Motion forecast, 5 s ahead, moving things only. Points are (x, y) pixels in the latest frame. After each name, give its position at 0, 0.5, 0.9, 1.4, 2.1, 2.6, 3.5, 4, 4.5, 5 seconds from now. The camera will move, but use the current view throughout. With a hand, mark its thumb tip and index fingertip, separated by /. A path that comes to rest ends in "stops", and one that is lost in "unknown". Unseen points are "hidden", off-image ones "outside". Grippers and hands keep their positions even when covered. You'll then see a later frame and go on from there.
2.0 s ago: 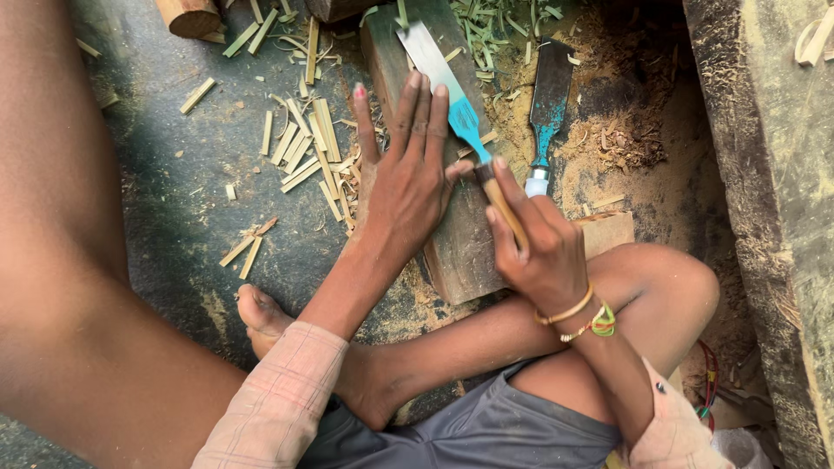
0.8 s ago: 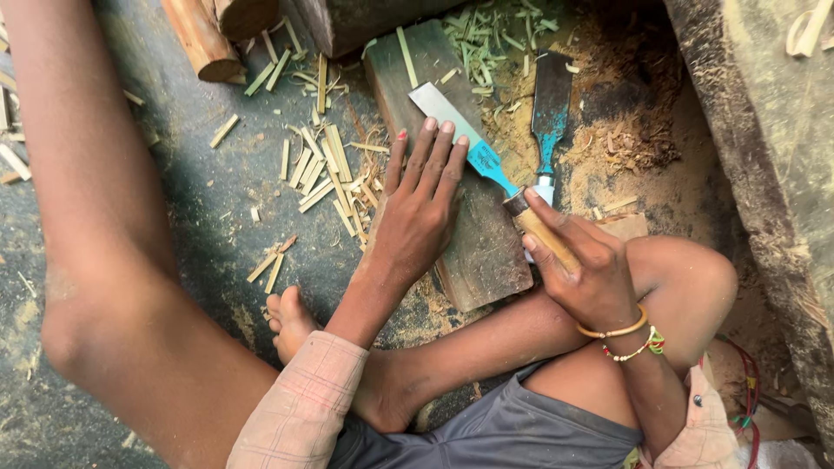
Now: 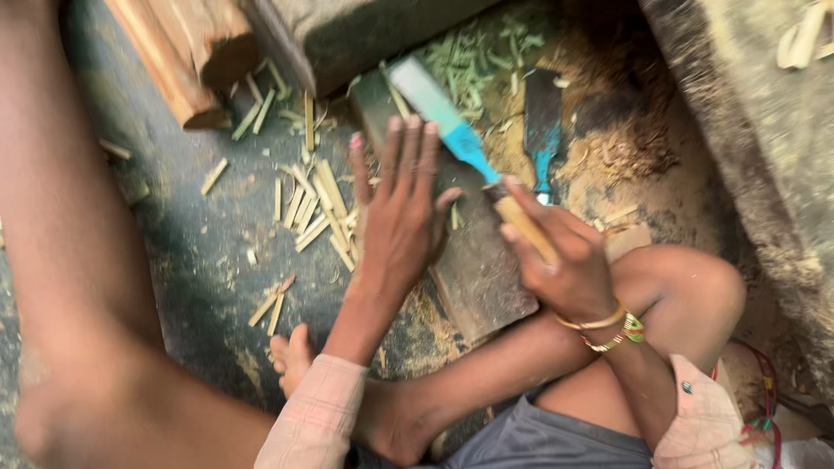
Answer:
wooden-handled chisel with blue blade: (472, 152) (471, 175) (471, 169) (448, 140) (518, 200) (484, 229) (495, 203) (478, 186) (474, 196) (482, 203)
thin green bamboo strip: (395, 92) (395, 92) (395, 92) (395, 92) (395, 92) (388, 93) (376, 95) hidden hidden hidden
short pale bamboo strip: hidden (406, 135) (406, 135) (406, 135) (406, 135) (412, 131) (435, 118) stops
left hand: (464, 189)/(429, 122) (460, 218)/(438, 160) (455, 217)/(435, 156) (454, 182)/(413, 125) (403, 154)/(401, 119) (387, 128)/(392, 112) (376, 128)/(372, 121) (379, 141)/(377, 140) (369, 135)/(369, 124) (388, 126)/(379, 124)
right hand: (505, 230)/(509, 176) (517, 249)/(514, 201) (521, 241)/(513, 191) (490, 210)/(481, 158) (575, 289)/(577, 233) (528, 298)/(529, 252) (531, 278)/(540, 235) (512, 260)/(513, 211) (522, 271)/(517, 222) (516, 279)/(523, 235)

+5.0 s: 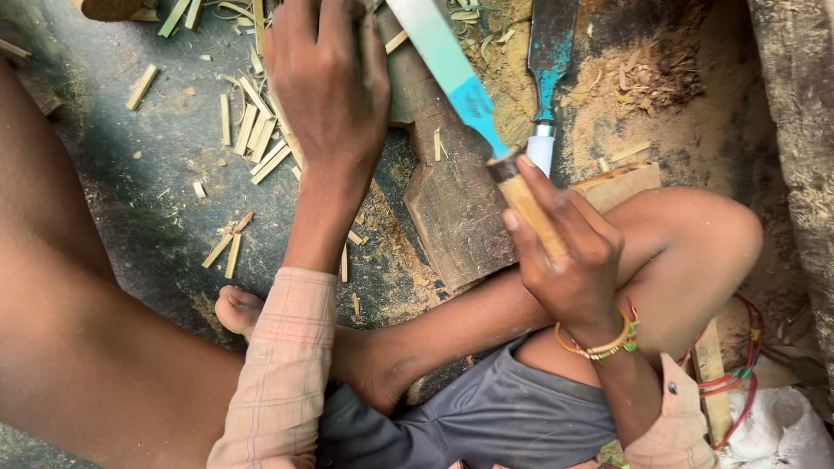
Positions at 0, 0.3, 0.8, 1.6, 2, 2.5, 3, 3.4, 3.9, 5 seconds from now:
wooden-handled chisel with blue blade: (478, 117) (473, 101) (491, 60) (478, 89) (488, 88) (484, 91) (474, 101) (467, 97) (460, 88) (452, 68)
thin green bamboo strip: hidden (371, 6) (375, 10) outside outside outside outside outside stops
left hand: (368, 14)/(355, 10) (360, 30)/(351, 35) (371, 38)/(361, 48) (377, 4)/(371, 11) outside/(350, 12) outside (373, 12)/outside (417, 115)/(413, 27) (459, 129)/(405, 29) (472, 35)/outside
right hand: (512, 209)/(524, 158) (507, 199)/(520, 142) (515, 158)/(533, 97) (510, 188)/(529, 135) (517, 191)/(537, 140) (518, 191)/(534, 131) (511, 197)/(522, 138) (501, 196)/(510, 134) (494, 183)/(500, 121) (484, 148)/(482, 74)

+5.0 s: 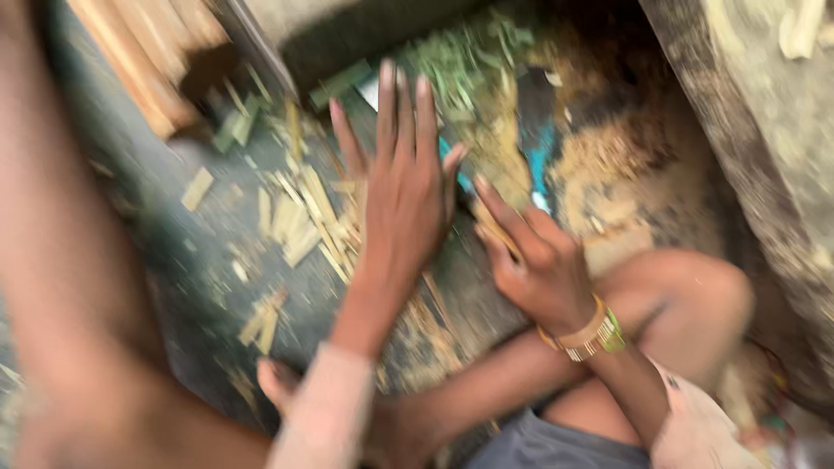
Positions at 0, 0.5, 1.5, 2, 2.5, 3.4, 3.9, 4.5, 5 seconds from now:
wooden-handled chisel with blue blade: (456, 172) (447, 160) (457, 180) (450, 180) (451, 164) (485, 180) (485, 179) (472, 188) (474, 184)
thin green bamboo strip: (341, 83) (349, 84) (382, 94) (381, 89) (389, 108) (385, 106) (395, 109) (386, 121) hidden
left hand: (470, 147)/(423, 84) (306, 107)/(309, 112) (371, 125)/(366, 147) (378, 124)/(368, 148) (384, 123)/(365, 153) (375, 124)/(375, 133) (395, 135)/(390, 142) (382, 131)/(379, 138) (379, 129)/(372, 145)
right hand: (487, 231)/(480, 177) (491, 237)/(489, 185) (491, 265)/(492, 210) (482, 262)/(482, 209) (485, 242)/(484, 190) (525, 256)/(530, 208) (524, 256)/(528, 204) (518, 265)/(513, 211) (511, 260)/(513, 214)

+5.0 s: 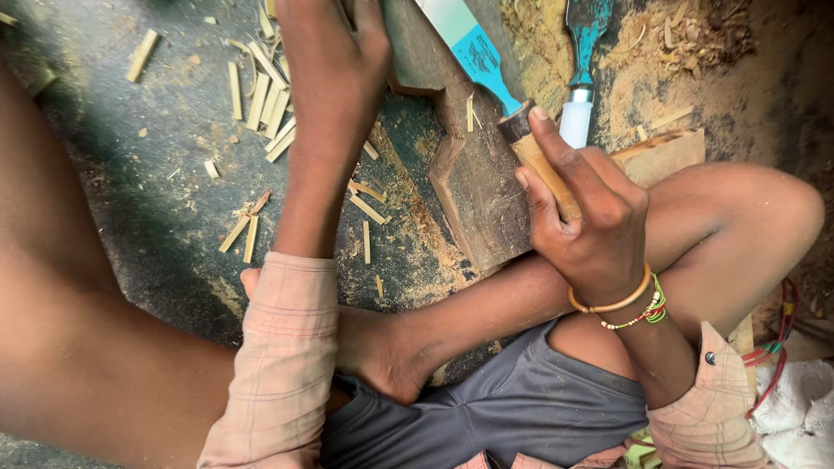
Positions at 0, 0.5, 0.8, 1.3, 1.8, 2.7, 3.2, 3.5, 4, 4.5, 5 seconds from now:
wooden-handled chisel with blue blade: (487, 69) (496, 48) (490, 44) (500, 56) (500, 68) (527, 21) (525, 34) (523, 54) outside (516, 15) outside
left hand: outside/(355, 12) outside/(353, 15) outside outside outside (354, 1)/outside (336, 2)/(342, 4) (353, 10)/outside outside outside (370, 54)/(348, 20)
right hand: (526, 172)/(536, 110) (537, 144)/(549, 92) (525, 131)/(540, 71) (551, 160)/(561, 87) (539, 172)/(555, 109) (574, 139)/(604, 78) (556, 145)/(589, 91) (552, 160)/(581, 97) (561, 165)/(584, 93) (561, 158)/(586, 96) (553, 111)/(582, 25)

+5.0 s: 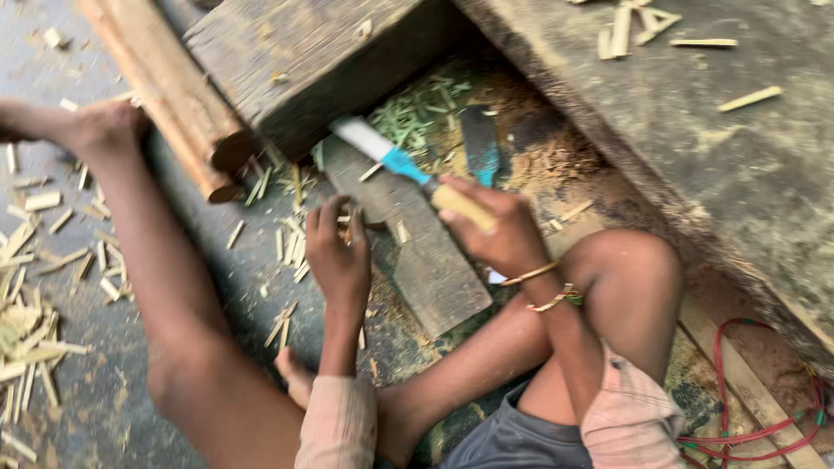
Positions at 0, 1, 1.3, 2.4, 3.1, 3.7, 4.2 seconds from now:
wooden-handled chisel with blue blade: (405, 167) (434, 144) (452, 131) (421, 152) (370, 201) stops
short pale bamboo strip: (371, 171) (378, 166) (368, 168) (337, 173) (326, 157) (328, 154) (334, 150)
left hand: (358, 208)/(346, 196) (356, 155)/(367, 149) (392, 123)/(385, 65) (336, 189)/(331, 194) (329, 177)/(323, 174) (327, 174)/(326, 170) (331, 170)/(330, 169)
right hand: (445, 216)/(443, 177) (463, 197)/(471, 160) (476, 193)/(487, 160) (446, 203)/(457, 173) (408, 252)/(403, 219) stops

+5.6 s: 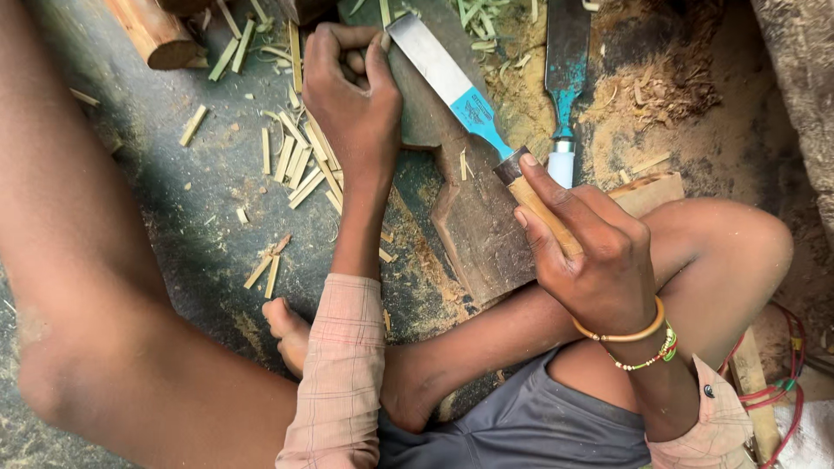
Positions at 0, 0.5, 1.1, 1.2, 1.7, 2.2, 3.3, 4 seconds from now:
wooden-handled chisel with blue blade: (480, 120) (477, 114) (466, 89) (482, 77) (494, 125) (474, 130) (595, 40) (549, 94)
short pale bamboo strip: (384, 16) (385, 22) (387, 31) (387, 32) (386, 39) (384, 49) (371, 15) outside
left hand: (374, 41)/(372, 42) (375, 38)/(373, 41) (379, 52)/(370, 55) (373, 48)/(367, 57) (377, 52)/(373, 58) (375, 49)/(369, 58) (365, 57)/(356, 26) (376, 43)/(377, 42)
right hand: (525, 218)/(527, 160) (516, 206)/(514, 150) (510, 175)/(512, 123) (535, 178)/(551, 126) (542, 216)/(547, 169) (521, 223)/(516, 169) (584, 163)/(618, 99) (577, 205)/(609, 149)

